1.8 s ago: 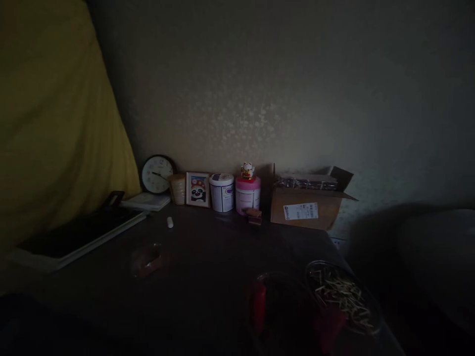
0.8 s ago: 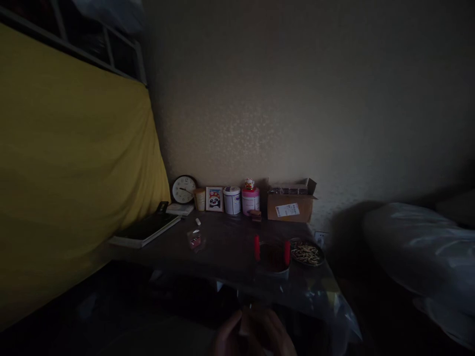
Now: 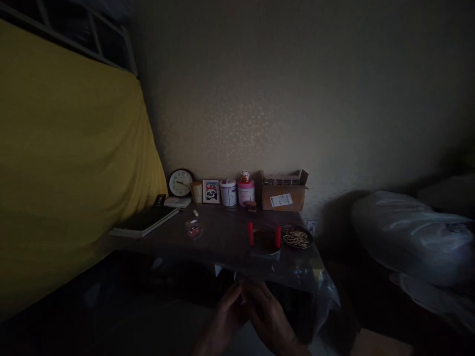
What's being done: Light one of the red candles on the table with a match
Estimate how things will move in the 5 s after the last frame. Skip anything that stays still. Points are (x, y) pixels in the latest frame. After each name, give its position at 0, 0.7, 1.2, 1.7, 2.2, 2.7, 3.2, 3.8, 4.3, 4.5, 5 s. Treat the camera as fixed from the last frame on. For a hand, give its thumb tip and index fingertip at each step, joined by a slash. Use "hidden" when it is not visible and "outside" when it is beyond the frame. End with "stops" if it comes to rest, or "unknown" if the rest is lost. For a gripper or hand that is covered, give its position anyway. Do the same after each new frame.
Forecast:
small brown matchbox: (244, 295) (246, 300) (244, 319) (243, 320) (244, 323) (245, 326) (246, 327) (243, 314) (241, 308) (238, 307) (236, 303)
left hand: (241, 287)/(251, 281) (242, 289)/(249, 284) (246, 300)/(254, 305) (245, 302)/(252, 308) (245, 303)/(256, 311) (246, 306)/(258, 314) (247, 304)/(258, 310) (241, 300)/(251, 290) (239, 292)/(246, 288) (237, 291)/(243, 287) (235, 292)/(238, 293)
right hand: (251, 305)/(240, 285) (253, 300)/(247, 292) (258, 299)/(250, 303) (259, 305)/(250, 307) (260, 307)/(255, 317) (261, 310)/(256, 319) (260, 311)/(254, 319) (262, 292)/(256, 292) unknown

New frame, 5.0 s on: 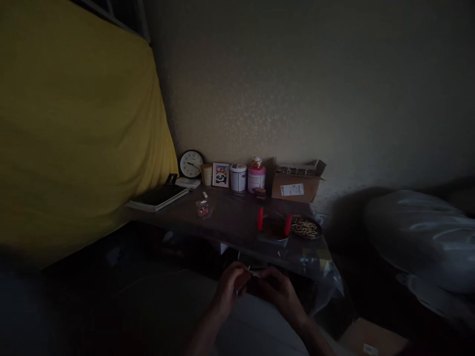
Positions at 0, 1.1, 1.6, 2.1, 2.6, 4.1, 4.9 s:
small brown matchbox: (243, 280) (248, 276) (252, 275) (253, 274) (252, 273) (251, 269) (258, 267)
wooden match: (254, 274) hidden (266, 269) hidden hidden hidden hidden
left hand: (243, 270)/(245, 271) (249, 269)/(253, 273) (252, 272)/(255, 268) (251, 271)/(254, 266) (251, 270)/(254, 266) (251, 267)/(255, 264) (258, 262)/(260, 261)
right hand: (259, 279)/(260, 280) (257, 283)/(256, 287) (271, 268)/(273, 267) (280, 262)/(278, 264) (279, 263)/(278, 268) (265, 275)/(258, 270) (281, 270)/(275, 264)

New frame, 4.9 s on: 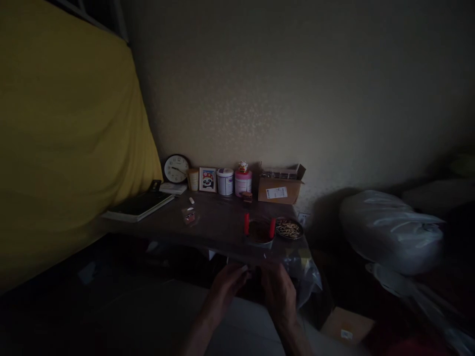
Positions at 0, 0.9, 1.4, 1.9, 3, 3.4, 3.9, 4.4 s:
small brown matchbox: (243, 272) (249, 269) (247, 267) (233, 262) stops
wooden match: hidden hidden (264, 264) (279, 255) (266, 238) (258, 225) (252, 213) (249, 212)
left hand: (244, 267)/(245, 266) (248, 267)/(251, 262) (243, 264)/(246, 260) (230, 257)/(234, 254) (230, 262)/(232, 263) stops
right hand: (265, 273)/(259, 268) (267, 267)/(264, 266) (269, 267)/(264, 261) (284, 259)/(282, 259) (273, 241)/(270, 242) (264, 227)/(265, 230) (258, 216)/(257, 219) (255, 213)/(255, 216)

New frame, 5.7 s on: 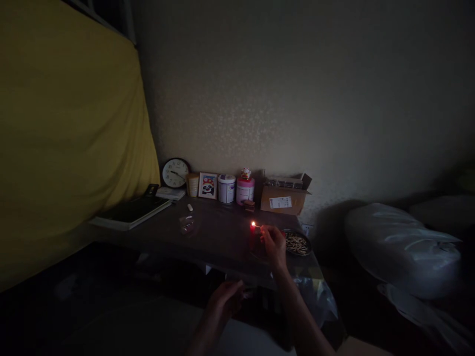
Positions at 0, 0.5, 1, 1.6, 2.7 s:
wooden match: (257, 226) (263, 225) (318, 245) (304, 238) (299, 235)
right hand: (263, 228)/(262, 231) (272, 227)/(271, 231) (326, 245)/(323, 249) (309, 241)/(308, 241) (252, 311)/(250, 301)

